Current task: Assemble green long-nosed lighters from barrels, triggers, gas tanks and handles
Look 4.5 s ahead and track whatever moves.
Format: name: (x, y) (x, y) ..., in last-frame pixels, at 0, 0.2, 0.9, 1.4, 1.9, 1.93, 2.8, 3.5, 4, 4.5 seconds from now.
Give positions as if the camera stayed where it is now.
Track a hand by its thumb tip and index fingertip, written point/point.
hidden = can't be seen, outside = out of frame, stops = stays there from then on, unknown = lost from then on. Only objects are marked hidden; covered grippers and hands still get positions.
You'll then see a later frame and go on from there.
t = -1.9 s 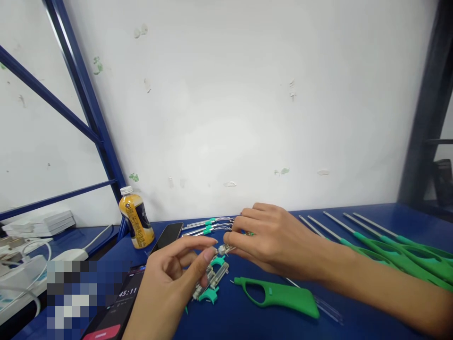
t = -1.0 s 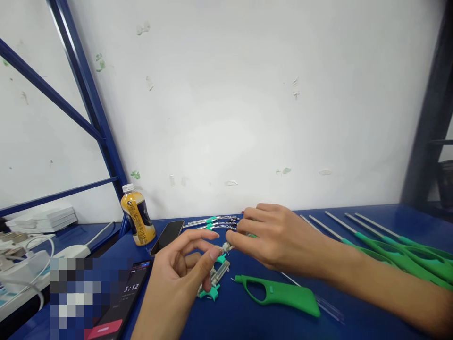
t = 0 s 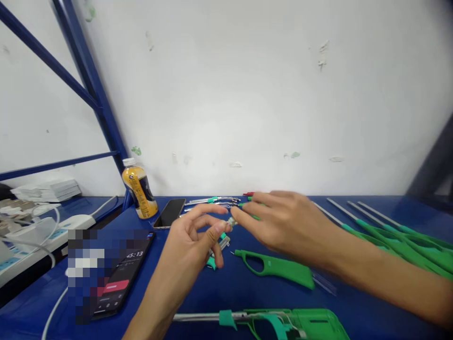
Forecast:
clear gas tank: (234, 221) (256, 209) (309, 329) (310, 322) (295, 296) (295, 296) (299, 295) (300, 302) (301, 305) (302, 308)
green lighter body with metal barrel: (251, 322) (251, 322) (255, 310) (253, 312) (254, 314) stops
left hand: (233, 218)/(226, 212) (250, 236)/(248, 228) (270, 310)/(283, 311) (271, 297)/(283, 301) (272, 296)/(285, 296) (272, 296)/(285, 297) (271, 300)/(283, 296) (271, 302)/(284, 301) (270, 303)/(286, 300) (266, 302)/(286, 295)
right hand: (248, 211)/(242, 214) (262, 213)/(261, 216) (298, 301)/(299, 308) (293, 300)/(292, 302) (293, 298)/(293, 304) (293, 299)/(293, 304) (295, 299)/(293, 301) (296, 310)/(291, 302) (296, 309)/(290, 303) (298, 313)/(291, 305)

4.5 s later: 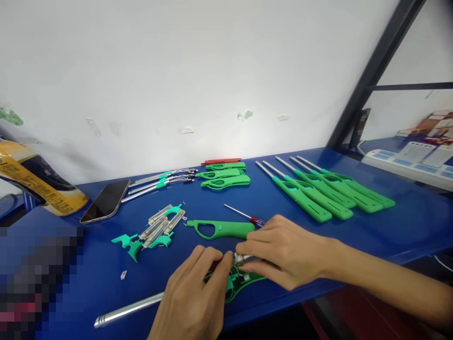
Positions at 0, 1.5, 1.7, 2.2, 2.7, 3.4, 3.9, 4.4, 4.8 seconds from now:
clear gas tank: (247, 260) (246, 262) (246, 258) (246, 259) (247, 260) (255, 262) (256, 265) (255, 267) (255, 269)
left hand: (217, 266)/(235, 253) (220, 267)/(234, 266) (222, 266)/(235, 261) (222, 265)/(233, 266) (223, 264)/(234, 265) (230, 288)/(235, 271) (230, 288)/(236, 269) (229, 287)/(240, 271) (227, 290)/(241, 275)
right hand: (242, 268)/(240, 259) (244, 268)/(241, 256) (244, 264)/(241, 252) (244, 266)/(241, 253) (244, 268)/(241, 255) (254, 269)/(248, 254) (258, 269)/(246, 260) stops

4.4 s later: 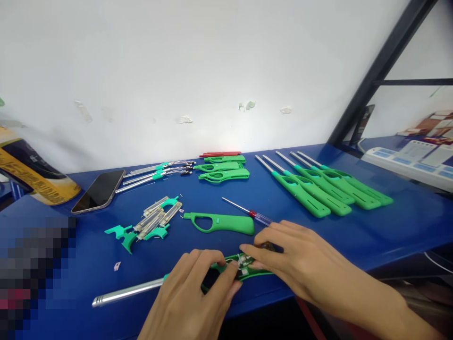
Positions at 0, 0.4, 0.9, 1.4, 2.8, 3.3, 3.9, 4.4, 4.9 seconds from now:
green handle cover half: (220, 223) (220, 223) (220, 223) (220, 223) (230, 253) (235, 270) stops
green lighter body with metal barrel: (202, 274) (202, 274) (203, 274) (202, 272) (191, 274) stops
left hand: (224, 280)/(236, 265) (223, 282)/(237, 268) (222, 283)/(239, 273) (222, 282)/(238, 270) (183, 265)/(193, 235) (185, 280)/(206, 262) (176, 274)/(202, 268) (168, 279)/(205, 266) (165, 281)/(180, 272)
right hand: (256, 262)/(241, 253) (257, 263)/(241, 253) (264, 256)/(243, 247) (270, 253)/(253, 255) unknown

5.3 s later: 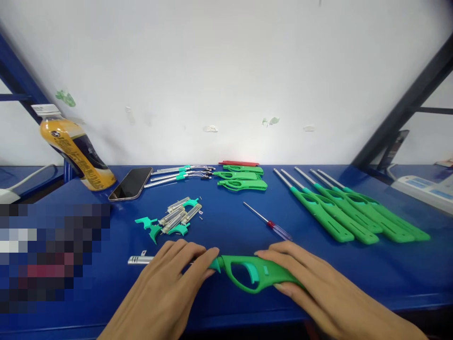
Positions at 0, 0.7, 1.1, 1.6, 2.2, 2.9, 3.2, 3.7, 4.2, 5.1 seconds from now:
green handle cover half: (264, 271) (266, 273) (269, 274) (276, 274) (272, 269) (268, 273) (259, 266) (249, 261) stops
green lighter body with metal barrel: (224, 263) (227, 266) (228, 267) (236, 266) (233, 261) (233, 270) (231, 265) (225, 271) stops
screwdriver with clear purple and red handle: (270, 223) (270, 223) (270, 223) (270, 223) (270, 223) (270, 223) (270, 223) (270, 223) (283, 219) (414, 174)
left hand: (203, 266)/(220, 250) (207, 266)/(227, 253) (208, 266)/(231, 254) (216, 274)/(232, 256) (218, 260)/(235, 251) (226, 276)/(239, 253) (226, 266)/(231, 262) (208, 240)/(216, 232) (192, 214)/(199, 219) (248, 224)/(254, 229)
right hand: (282, 285)/(259, 255) (284, 291)/(259, 258) (285, 292)/(260, 258) (282, 277)/(263, 257) (274, 280)/(263, 260) (278, 274)/(270, 262) (289, 250)/(273, 243) (293, 238)/(289, 228) (309, 229)/(304, 227) unknown

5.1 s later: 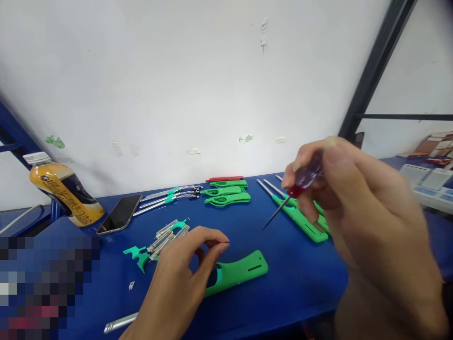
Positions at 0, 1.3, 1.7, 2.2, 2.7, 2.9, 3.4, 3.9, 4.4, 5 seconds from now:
screwdriver with clear purple and red handle: (294, 192) (255, 213) (255, 211) (249, 217) (250, 214) (250, 211) (218, 200) (227, 203) (227, 202) (275, 215)
left hand: (221, 240)/(227, 244) (234, 248)/(237, 251) (235, 247)/(238, 248) (235, 246)/(238, 251) (237, 250)/(239, 260) (237, 247)/(239, 264) (240, 242)/(240, 260) (245, 247)/(246, 263) (247, 247)/(243, 264) (254, 254)/(259, 262)
right hand: (322, 142)/(289, 174) (268, 175)/(241, 196) (270, 172)/(246, 195) (257, 189)/(235, 196) (250, 192)/(228, 175) (276, 171)/(248, 172) (234, 238)/(240, 246) (234, 260)/(233, 246) (227, 237)/(231, 237) (256, 207)/(253, 187)

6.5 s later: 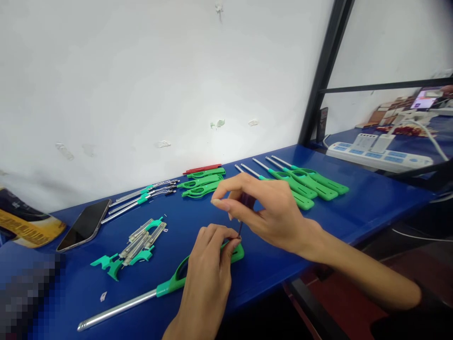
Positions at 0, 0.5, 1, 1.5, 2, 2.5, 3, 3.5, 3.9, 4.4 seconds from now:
screwdriver with clear purple and red handle: (245, 208) (244, 217) (241, 214) (241, 217) (233, 216) (228, 223) (229, 225) (226, 227) (228, 224) (228, 223)
left hand: (231, 238)/(239, 242) (233, 241)/(241, 245) (229, 238)/(239, 241) (232, 248)/(237, 243) (218, 266)/(228, 245) stops
right hand: (215, 204)/(215, 206) (214, 214)/(215, 212) (213, 213)/(214, 211) (212, 219)/(213, 216) (221, 213)/(209, 207) (226, 220)/(211, 204) (233, 216)/(210, 206) (228, 217)/(207, 208) (231, 212)/(211, 202) (224, 216)/(211, 203)

